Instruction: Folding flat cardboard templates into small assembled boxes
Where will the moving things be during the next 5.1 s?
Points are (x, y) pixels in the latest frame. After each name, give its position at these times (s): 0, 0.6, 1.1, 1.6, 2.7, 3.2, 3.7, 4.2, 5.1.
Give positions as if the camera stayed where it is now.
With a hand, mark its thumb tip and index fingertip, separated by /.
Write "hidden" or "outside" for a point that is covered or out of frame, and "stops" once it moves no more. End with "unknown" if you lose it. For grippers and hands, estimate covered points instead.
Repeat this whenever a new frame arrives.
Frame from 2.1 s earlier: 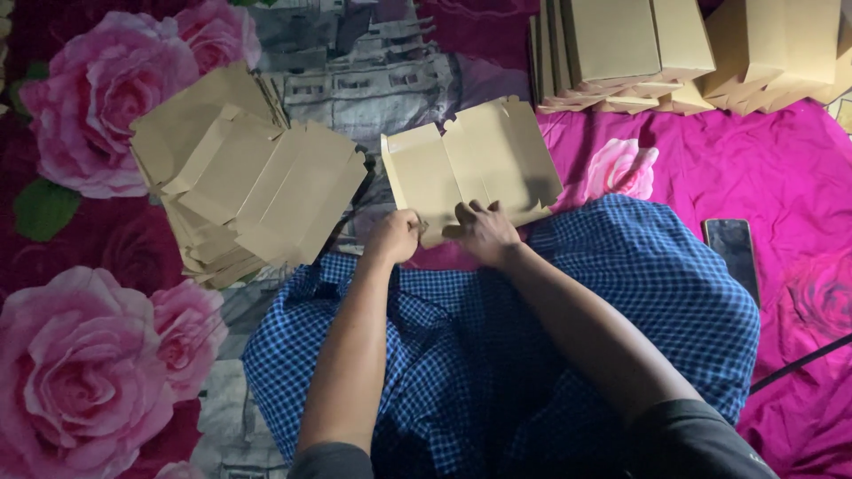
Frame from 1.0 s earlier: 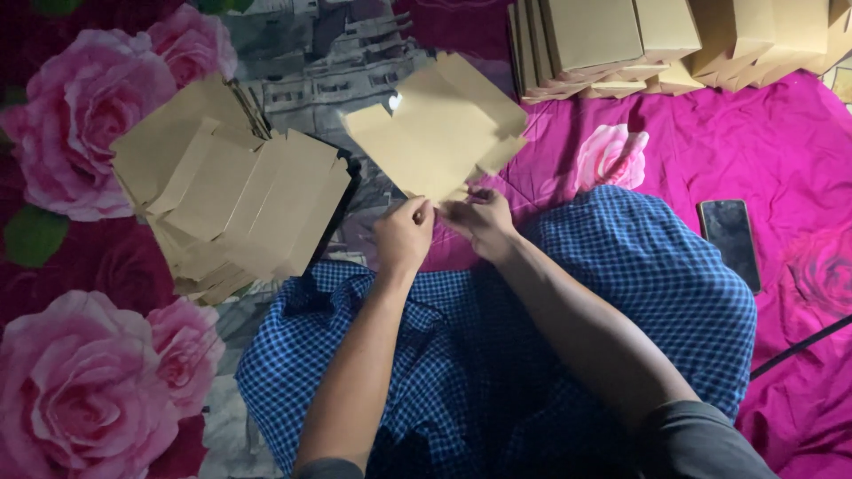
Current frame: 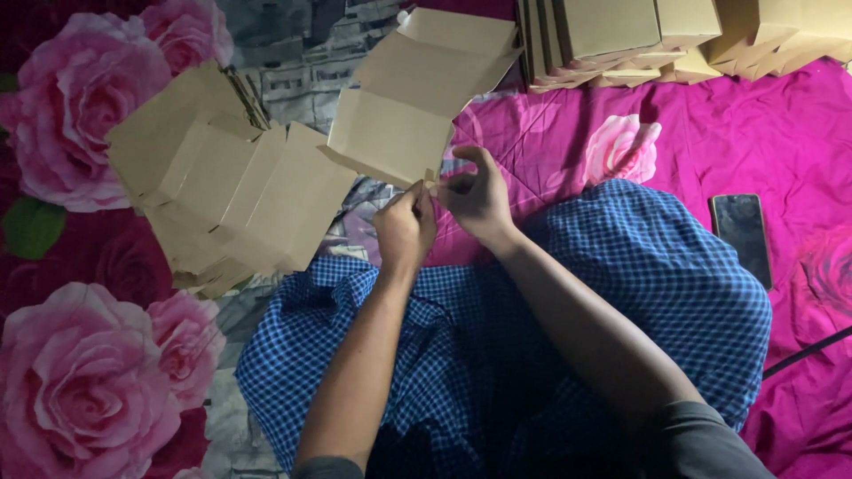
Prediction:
brown cardboard box template: (415, 101) (423, 82) (414, 105) (425, 117) (428, 118) (449, 103) (411, 123) (446, 121) (448, 130)
left hand: (431, 193)/(430, 185) (425, 191)/(429, 181) (428, 192)/(428, 194) (432, 197)/(425, 197) (426, 197)/(422, 185) (451, 212)/(460, 181) (343, 165)/(335, 136) (460, 220)/(442, 156) (448, 208)/(452, 192)
right hand: (434, 192)/(455, 149) (433, 193)/(450, 144) (437, 188)/(455, 152) (439, 204)/(448, 170) (432, 206)/(439, 173) (461, 165)/(477, 148) (466, 168)/(498, 167) (451, 210)/(450, 192) (457, 205)/(457, 185)

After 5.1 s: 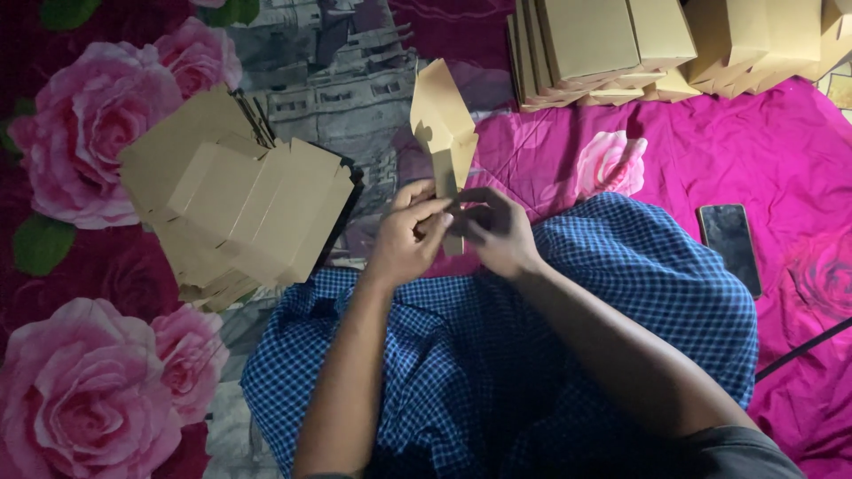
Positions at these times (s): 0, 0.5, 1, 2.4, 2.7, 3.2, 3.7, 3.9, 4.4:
brown cardboard box template: (446, 146) (460, 143) (461, 147) (486, 141) (481, 146) (487, 145) (431, 157) (453, 137) (487, 171)
left hand: (447, 220)/(451, 204) (453, 229)/(449, 219) (446, 233)/(438, 224) (431, 205)/(432, 203) (427, 202)/(426, 195) (459, 219)/(451, 189) (368, 186)/(375, 180) (391, 192)/(383, 174) (462, 253)/(454, 235)
right hand: (456, 217)/(455, 198) (467, 207)/(466, 194) (458, 217)/(464, 191) (445, 209)/(456, 172) (450, 208)/(457, 178) (459, 205)/(464, 173) (508, 160)/(526, 152) (513, 147)/(536, 139) (499, 167)/(515, 149)

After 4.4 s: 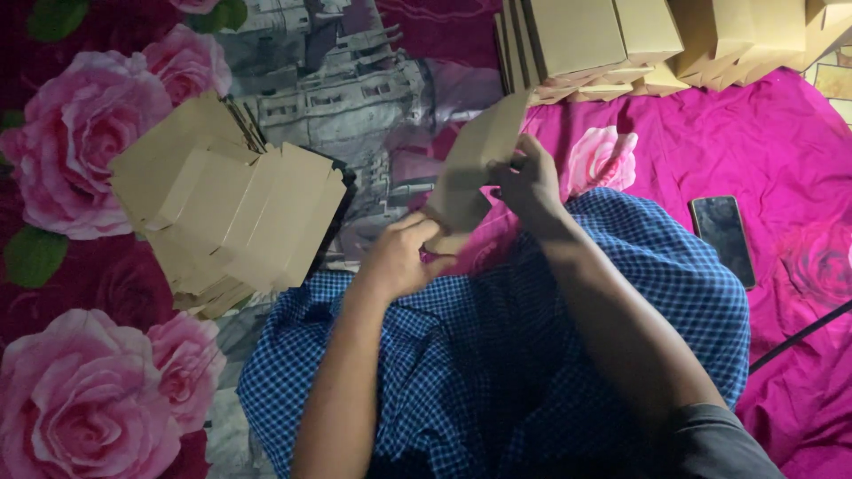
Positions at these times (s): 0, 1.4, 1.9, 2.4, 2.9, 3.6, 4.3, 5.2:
brown cardboard box template: (475, 170) (411, 193) (403, 199) (415, 147) (418, 159) (416, 163) (420, 168) (417, 189)
left hand: (453, 254)/(445, 236) (394, 192)/(407, 198) (399, 190)/(405, 180) (408, 194)/(398, 176) (424, 204)/(414, 192) (425, 201)/(415, 190) (435, 211)/(432, 210) (433, 209)/(433, 203)
right hand: (488, 166)/(503, 148) (468, 172)/(460, 159) (435, 225)/(435, 190) (422, 229)/(436, 215) (438, 211)/(443, 209) (439, 212)/(447, 212) (441, 218)/(461, 203) (450, 203)/(440, 205)

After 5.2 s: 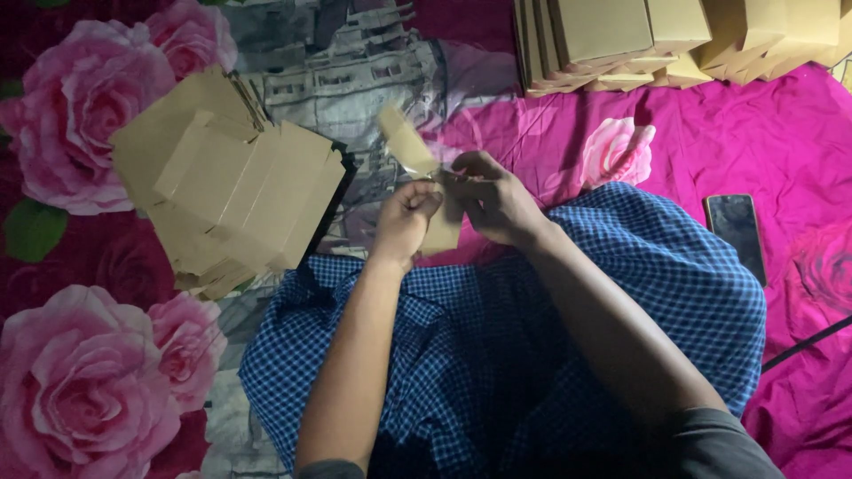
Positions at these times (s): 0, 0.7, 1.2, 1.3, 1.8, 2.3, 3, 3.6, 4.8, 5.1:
brown cardboard box template: (426, 176) (423, 189) (429, 188) (429, 187) (433, 191) (437, 140) (443, 148) (391, 179) (427, 172) (427, 170)
left hand: (441, 198)/(442, 191) (436, 195)/(432, 209) (449, 193)/(446, 188) (445, 194)/(443, 189) (438, 189)/(433, 190) (462, 232)/(466, 236) (457, 225)/(456, 223) (331, 153)/(354, 148) (427, 186)/(423, 179) (430, 187)/(433, 187)
right hand: (460, 192)/(449, 193) (459, 192)/(456, 162) (470, 177)/(473, 162) (469, 178)/(471, 165) (468, 194)/(472, 161) (524, 118)/(499, 138) (498, 152)/(520, 107) (466, 204)/(449, 174) (457, 195)/(458, 172) (459, 187)/(470, 171)

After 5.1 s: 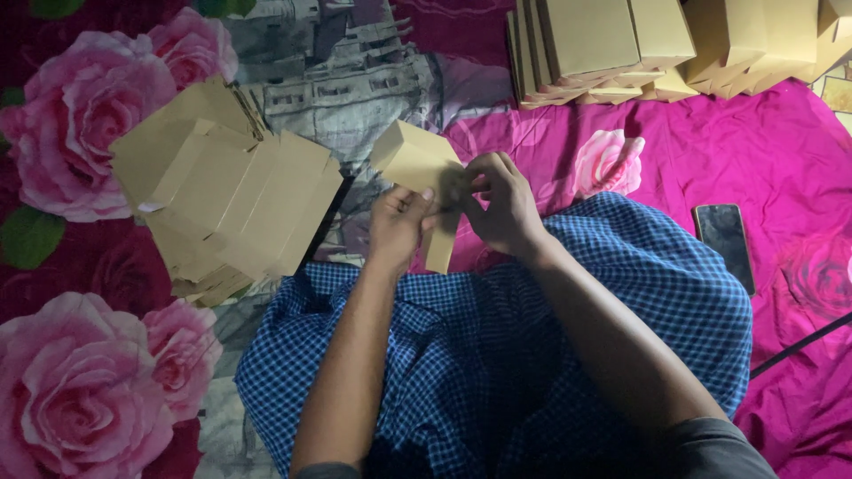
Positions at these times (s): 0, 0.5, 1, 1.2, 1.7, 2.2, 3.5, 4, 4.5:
brown cardboard box template: (426, 177) (432, 177) (444, 176) (411, 177) (452, 202) (452, 193) (456, 199) (461, 211) (455, 209)
left hand: (429, 194)/(431, 194) (435, 194)/(435, 210) (440, 218)/(455, 208) (438, 234)/(458, 217) (445, 224)/(444, 224) (442, 197)/(450, 203) (449, 203)/(444, 186) (443, 199)/(438, 188) (445, 196)/(437, 182)
right hand: (457, 194)/(468, 178) (455, 198)/(469, 182) (484, 182)/(476, 135) (481, 184)/(462, 151) (484, 179)/(480, 179) (464, 202)/(457, 170) (474, 204)/(466, 170) (471, 196)/(461, 183) (476, 192)/(496, 160)

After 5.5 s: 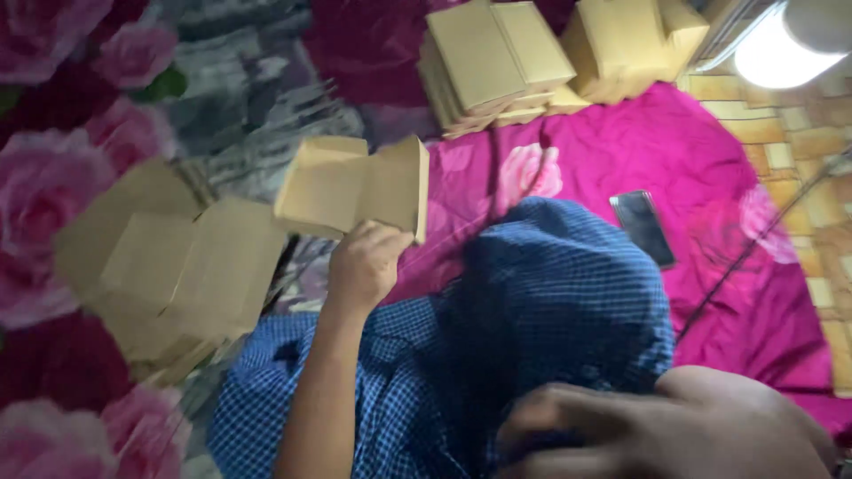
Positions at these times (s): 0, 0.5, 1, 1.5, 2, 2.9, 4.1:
brown cardboard box template: (357, 189) (371, 208) (374, 217) (383, 205) (396, 214) (401, 214) (457, 79)
left hand: (399, 242)/(414, 242) (423, 267)/(425, 268) (366, 258)/(310, 220) (334, 222)/(329, 212) (332, 213)/(326, 196) (365, 240)/(358, 217) (366, 229)/(346, 207)
right hand: (469, 251)/(459, 197) outside (521, 340)/(503, 293) (458, 197)/(462, 167) (435, 185)/(435, 143) (442, 211)/(441, 192) (504, 141)/(529, 130)

